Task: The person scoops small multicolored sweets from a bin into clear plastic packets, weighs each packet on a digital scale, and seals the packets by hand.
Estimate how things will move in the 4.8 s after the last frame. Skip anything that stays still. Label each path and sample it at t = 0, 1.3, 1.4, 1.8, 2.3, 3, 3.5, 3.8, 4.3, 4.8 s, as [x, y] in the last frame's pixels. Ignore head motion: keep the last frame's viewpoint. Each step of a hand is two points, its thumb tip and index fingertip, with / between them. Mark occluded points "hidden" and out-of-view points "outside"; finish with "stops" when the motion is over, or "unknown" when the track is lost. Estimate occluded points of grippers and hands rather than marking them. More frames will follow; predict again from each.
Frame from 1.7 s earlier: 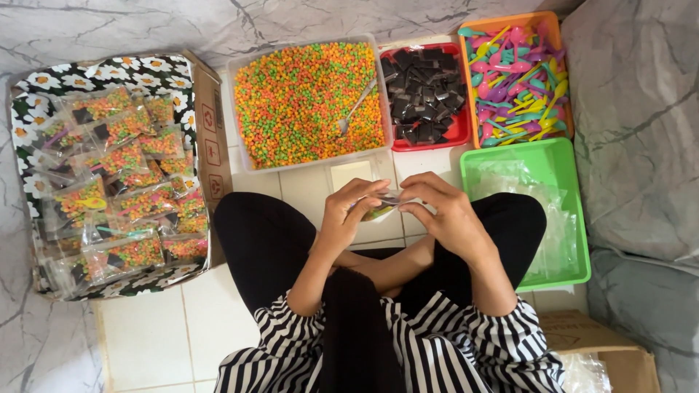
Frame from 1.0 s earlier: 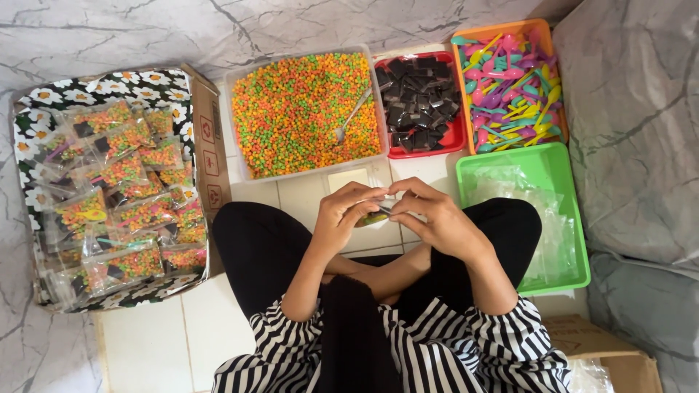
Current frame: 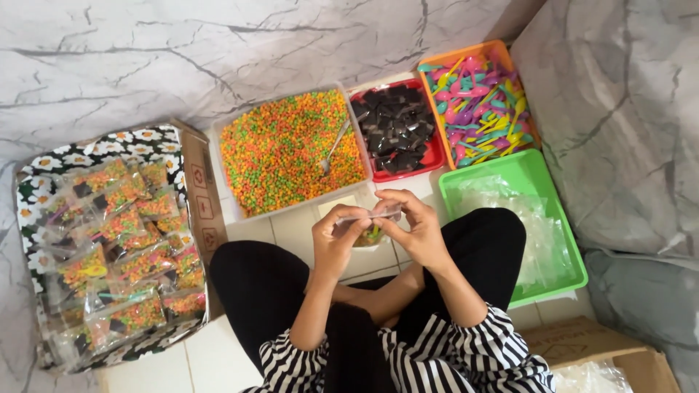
clear packet of sweets with yellow spoon: [369, 228] [376, 227] [375, 227] [371, 222] [257, 227] [133, 256] [167, 241] stops
left hand: [372, 219]/[367, 212] [372, 221]/[367, 214] [372, 222]/[366, 215] [363, 216]/[358, 208] [202, 238]/[193, 230] [55, 288]/[45, 292] [251, 237]/[249, 224] [282, 237]/[275, 225] [291, 235]/[287, 227] [299, 257]/[294, 249]
right hand: [373, 224]/[377, 191] [371, 222]/[380, 201] [370, 222]/[379, 201] [369, 220]/[377, 190] [418, 189]/[419, 177] [415, 205]/[412, 196] [411, 207]/[418, 206] [420, 202]/[417, 195] [589, 213]/[590, 209] [502, 200]/[490, 187]

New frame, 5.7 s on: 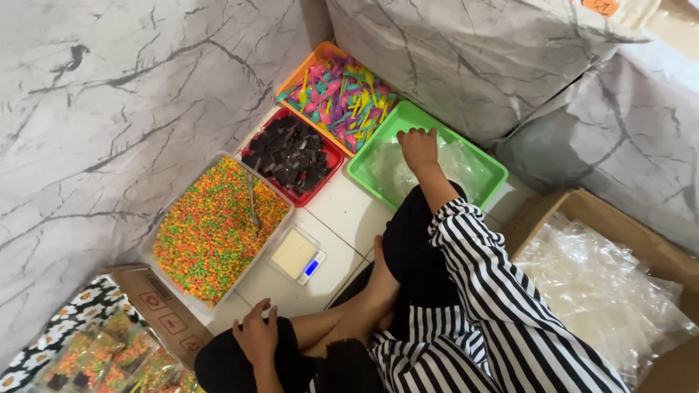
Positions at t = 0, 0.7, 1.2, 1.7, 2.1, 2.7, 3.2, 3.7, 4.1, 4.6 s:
clear plastic zip packet: hidden [324, 190] [301, 260] [296, 270] [294, 276] [297, 286] [314, 261] [328, 196] [340, 176] [334, 188]
left hand: [273, 308]/[270, 301] [312, 276]/[293, 254] [308, 264]/[279, 254] [314, 268]/[292, 256] [309, 270]/[287, 258] [329, 293]/[302, 248] [333, 281]/[314, 234] [346, 203]/[328, 184] [354, 180]/[337, 162] [349, 192]/[329, 170]
right hand: [417, 149]/[406, 145] [369, 206]/[372, 184] [339, 239]/[336, 212] [297, 267]/[295, 264] [291, 268]/[293, 267] [292, 289]/[305, 277] [320, 268]/[327, 259] [356, 141]/[353, 134] [359, 123]/[359, 122] [367, 123]/[364, 116]

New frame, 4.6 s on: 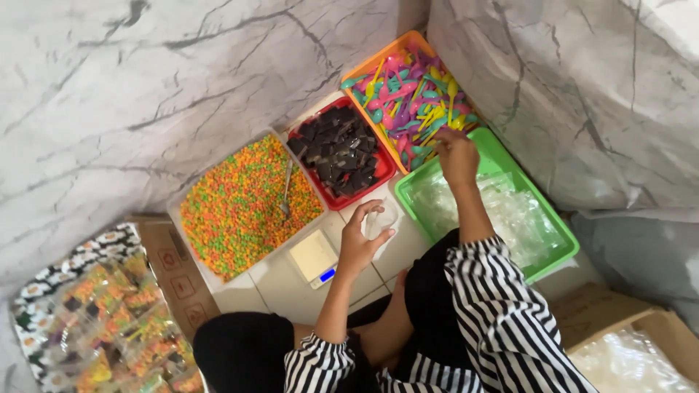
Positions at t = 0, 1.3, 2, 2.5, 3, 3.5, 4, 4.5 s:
clear plastic zip packet: [379, 224] [260, 307] [197, 307] [199, 289] [210, 254] [225, 230] [207, 256] [219, 226]
metal spoon: [287, 190] [287, 190] [280, 186] [286, 198] [267, 193] [233, 194] [298, 201] [217, 193]
small teal plastic spoon: [433, 142] [261, 311] [201, 307] [198, 290] [212, 257] [210, 258] [208, 258] hidden
left hand: [395, 234]/[380, 202] [280, 307]/[251, 285] [215, 297]/[190, 290] [215, 281]/[188, 270] [229, 252]/[196, 239] [242, 230]/[209, 218] [230, 252]/[192, 243] [232, 225]/[198, 216]
right hand: [435, 146]/[435, 138] [297, 257]/[291, 255] [271, 183]/[272, 172] [276, 189]/[280, 187] [268, 180]/[270, 177] [235, 186]/[230, 182] [289, 193]/[294, 181] [215, 178]/[215, 167]

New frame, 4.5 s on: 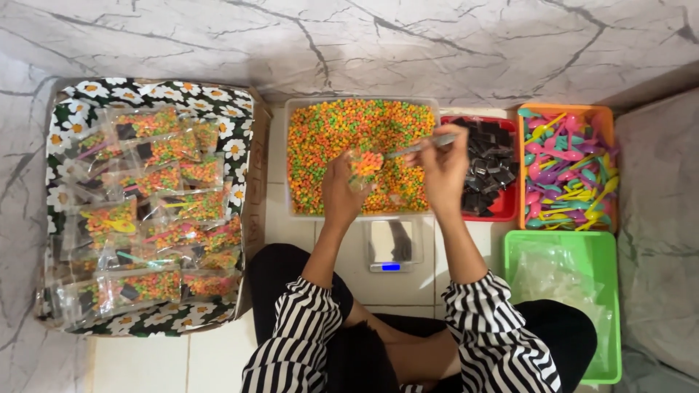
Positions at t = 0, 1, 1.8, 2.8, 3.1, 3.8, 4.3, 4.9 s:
clear plastic zip packet: [362, 175] [357, 177] [339, 184] [369, 169] [363, 172] [373, 227] [404, 261] [400, 247]
metal spoon: [404, 151] [409, 150] [416, 189] [390, 173] [432, 156] [417, 192] stops
small teal plastic spoon: hidden hidden hidden hidden hidden [370, 243] [399, 270] [399, 248]
left hand: [374, 183]/[348, 151] [368, 188]/[345, 154] [353, 180]/[330, 147] [385, 176]/[370, 138] [384, 179]/[364, 152] [379, 235]/[376, 201] [328, 262]/[327, 248] [336, 277]/[331, 278]
right hand: [427, 141]/[440, 132] [435, 138]/[446, 134] [429, 181]/[434, 178] [398, 170]/[394, 161] [464, 160]/[467, 151] [416, 229]/[425, 198] [425, 276]/[430, 273] [432, 259]/[433, 258]

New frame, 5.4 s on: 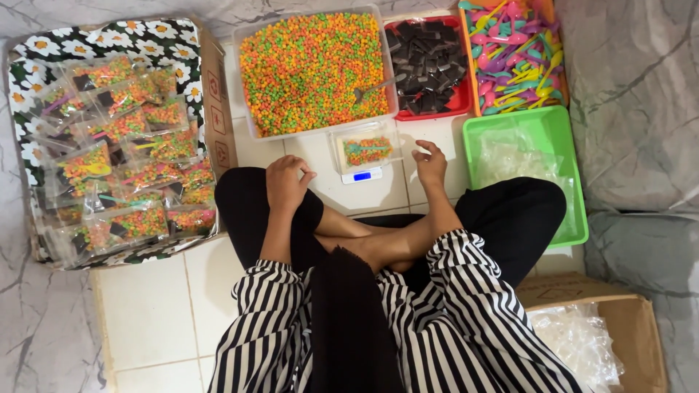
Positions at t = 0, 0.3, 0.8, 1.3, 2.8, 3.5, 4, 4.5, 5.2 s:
clear plastic zip packet: [368, 150] [368, 150] [368, 150] [370, 149] [386, 128] [398, 128] [410, 150] [382, 185] [384, 193]
small dark brown sachet: hidden hidden hidden hidden hidden [447, 59] [432, 128] [395, 182] [392, 195]
left hand: [315, 175]/[308, 175] [316, 168]/[308, 173] [316, 174]/[312, 175] [323, 167]/[319, 152] [407, 130]/[393, 108] [417, 132]/[406, 109] [419, 167]/[416, 138] [382, 180]/[395, 163] [391, 187]/[403, 177]
right hand: [415, 152]/[418, 142] [420, 152]/[421, 143] [414, 151]/[416, 145] [396, 151]/[397, 147] [435, 111]/[431, 109] [449, 70]/[454, 49] [441, 127]/[437, 120] [407, 175]/[404, 171] [408, 182]/[401, 190]

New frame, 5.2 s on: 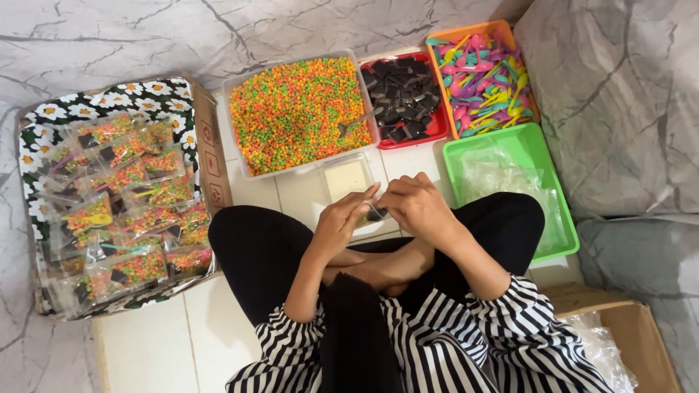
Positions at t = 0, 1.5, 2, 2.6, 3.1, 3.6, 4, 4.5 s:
clear plastic zip packet: [369, 213] [372, 195] [369, 195] [374, 189] [373, 199] [377, 191] [376, 199] [375, 193]
small dark brown sachet: [375, 214] [373, 189] [362, 190] [380, 185] [378, 190] [381, 190] [386, 190] [378, 193]
left hand: [372, 205]/[382, 195] [372, 181]/[375, 173] [382, 191]/[376, 180] [386, 186]/[383, 169] [374, 191]/[373, 179] [392, 213]/[378, 164] [391, 216]/[379, 173] [370, 184]/[384, 163]
right hand: [388, 200]/[383, 208] [387, 190]/[381, 162] [386, 188]/[378, 178] [391, 181]/[398, 171] [386, 190]/[390, 175] [397, 188]/[397, 173] [400, 193]/[391, 176] [388, 205]/[382, 185]

